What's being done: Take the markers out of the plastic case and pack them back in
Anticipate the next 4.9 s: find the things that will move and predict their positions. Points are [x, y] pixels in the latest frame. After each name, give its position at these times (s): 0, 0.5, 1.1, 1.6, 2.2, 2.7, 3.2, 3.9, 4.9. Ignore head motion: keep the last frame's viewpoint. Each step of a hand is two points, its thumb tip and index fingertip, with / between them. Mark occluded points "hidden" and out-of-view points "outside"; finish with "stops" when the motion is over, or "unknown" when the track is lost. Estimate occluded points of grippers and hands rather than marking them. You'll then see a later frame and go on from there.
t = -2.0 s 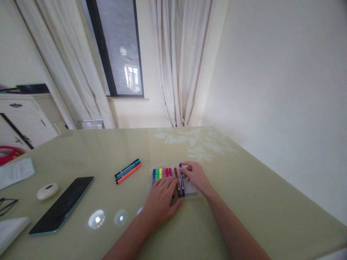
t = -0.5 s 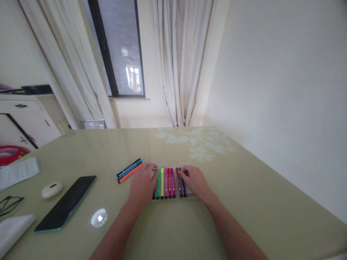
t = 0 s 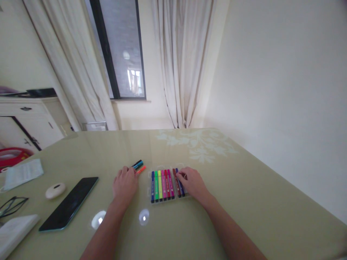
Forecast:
orange marker: [137, 173] [171, 171] [175, 171] [189, 176] [183, 180] stops
dark green marker: [138, 168] [138, 168] [138, 168] [138, 168] [138, 168] [135, 169] [159, 166] [191, 169] [184, 182]
left hand: [137, 171]/[136, 174] [170, 173]/[173, 173] [173, 175]/[176, 177] [182, 199]/[185, 184] [183, 199]/[186, 188] [132, 171]/[131, 171] [155, 170]/[156, 170] [185, 199]/[187, 184] [181, 192]/[184, 184]
right hand: [178, 174]/[177, 178] [173, 169]/[172, 173] [176, 166]/[175, 170] [185, 166]/[184, 169] [181, 174]/[181, 177] [182, 171]/[181, 176] [177, 169]/[175, 172] [190, 160]/[187, 162] [184, 174]/[184, 176]

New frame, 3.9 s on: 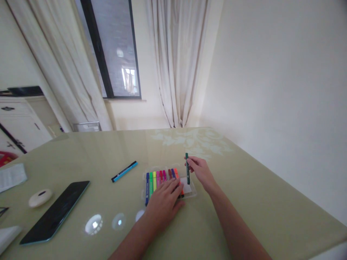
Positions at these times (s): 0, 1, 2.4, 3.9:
dark green marker: [188, 169] [181, 183] stops
light blue marker: [126, 173] [126, 173] [168, 173] [184, 181]
left hand: [181, 199]/[184, 184] [178, 192]/[181, 184] [165, 173]/[169, 178] [181, 198]/[187, 186]
right hand: [186, 160]/[183, 162] [180, 174]/[181, 176] [170, 167]/[170, 173] [183, 174]/[184, 176]

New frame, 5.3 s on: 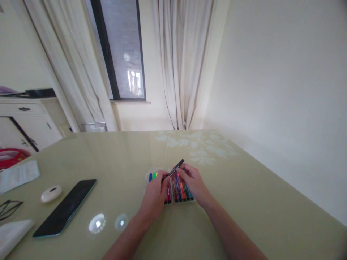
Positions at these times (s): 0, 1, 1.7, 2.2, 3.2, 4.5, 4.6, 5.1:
clear plastic marker case: [172, 187] [172, 187] [171, 186] [169, 182] [170, 177] stops
black marker: [173, 170] [192, 184] [190, 183] [190, 183] hidden hidden hidden hidden
left hand: [168, 176]/[171, 177] [188, 204]/[193, 191] [150, 172]/[145, 179] [145, 164]/[146, 167] [168, 187]/[169, 169] stops
right hand: [176, 168]/[174, 172] [189, 175]/[190, 173] [190, 172]/[189, 170] [185, 166]/[185, 171] [170, 175]/[167, 175] [169, 175]/[165, 177] [170, 175]/[166, 176] [179, 164]/[172, 172]

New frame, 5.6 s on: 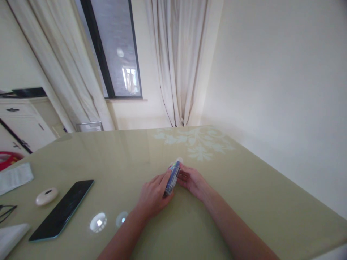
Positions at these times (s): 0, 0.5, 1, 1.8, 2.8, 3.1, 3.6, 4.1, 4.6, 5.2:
clear plastic marker case: [172, 178] [172, 177] [178, 176] [202, 163] [218, 161] [218, 161] [219, 160] [211, 161] [170, 179] [164, 171]
left hand: [168, 188]/[174, 170] [171, 186]/[173, 168] [174, 193]/[176, 176] [169, 188]/[167, 187] unknown
right hand: [178, 164]/[175, 166] [178, 164]/[176, 165] [183, 160]/[180, 161] [197, 166]/[194, 160] [153, 197]/[150, 184] [152, 197]/[150, 184] [205, 153]/[210, 151] [202, 157]/[210, 156] [170, 179]/[171, 171] [167, 174]/[165, 163]

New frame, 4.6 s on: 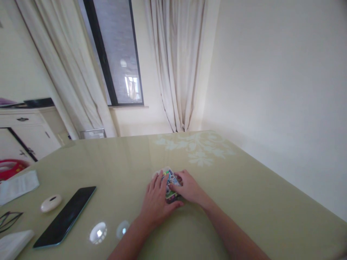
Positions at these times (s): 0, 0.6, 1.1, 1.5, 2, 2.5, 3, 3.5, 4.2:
clear plastic marker case: [170, 185] [164, 177] [167, 178] [167, 179] [167, 179] [168, 183] [169, 185] [177, 184] [200, 190]
pair of dark blue and bright green markers: hidden hidden hidden hidden hidden hidden hidden [159, 182] [182, 195]
left hand: [179, 201]/[169, 175] [162, 183]/[165, 168] [164, 184]/[167, 171] [164, 184]/[169, 171] [166, 183]/[169, 172] [162, 181]/[169, 173] [162, 181]/[171, 173] [156, 176]/[159, 172] [187, 215]/[183, 191]
right hand: [170, 185]/[172, 177] [167, 180]/[165, 169] [170, 183]/[164, 175] [170, 183]/[162, 176] [172, 178]/[166, 173] [178, 170]/[173, 167] [177, 169]/[175, 165] [194, 165]/[191, 160] [179, 177]/[175, 180]

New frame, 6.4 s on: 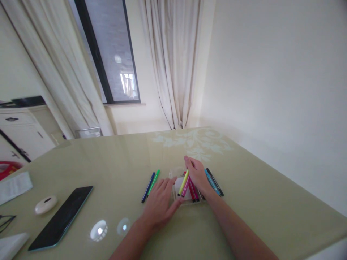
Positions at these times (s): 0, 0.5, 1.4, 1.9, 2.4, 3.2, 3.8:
pair of yellow and pink markers: [185, 183] [148, 175] [147, 181] stops
pair of red and magenta markers: [193, 189] [193, 189] [194, 181] [168, 177] [143, 176] [133, 183] [133, 183]
left hand: [182, 197]/[178, 181] [148, 178]/[150, 174] [179, 196]/[179, 188] [164, 181]/[165, 174] [149, 177]/[145, 177] [179, 202]/[181, 183] [182, 207]/[185, 191]
right hand: [184, 157]/[187, 169] [186, 159]/[184, 169] [194, 152]/[197, 165] [183, 158]/[179, 167] [187, 162]/[189, 171] [185, 164]/[190, 171] [186, 161]/[195, 169]

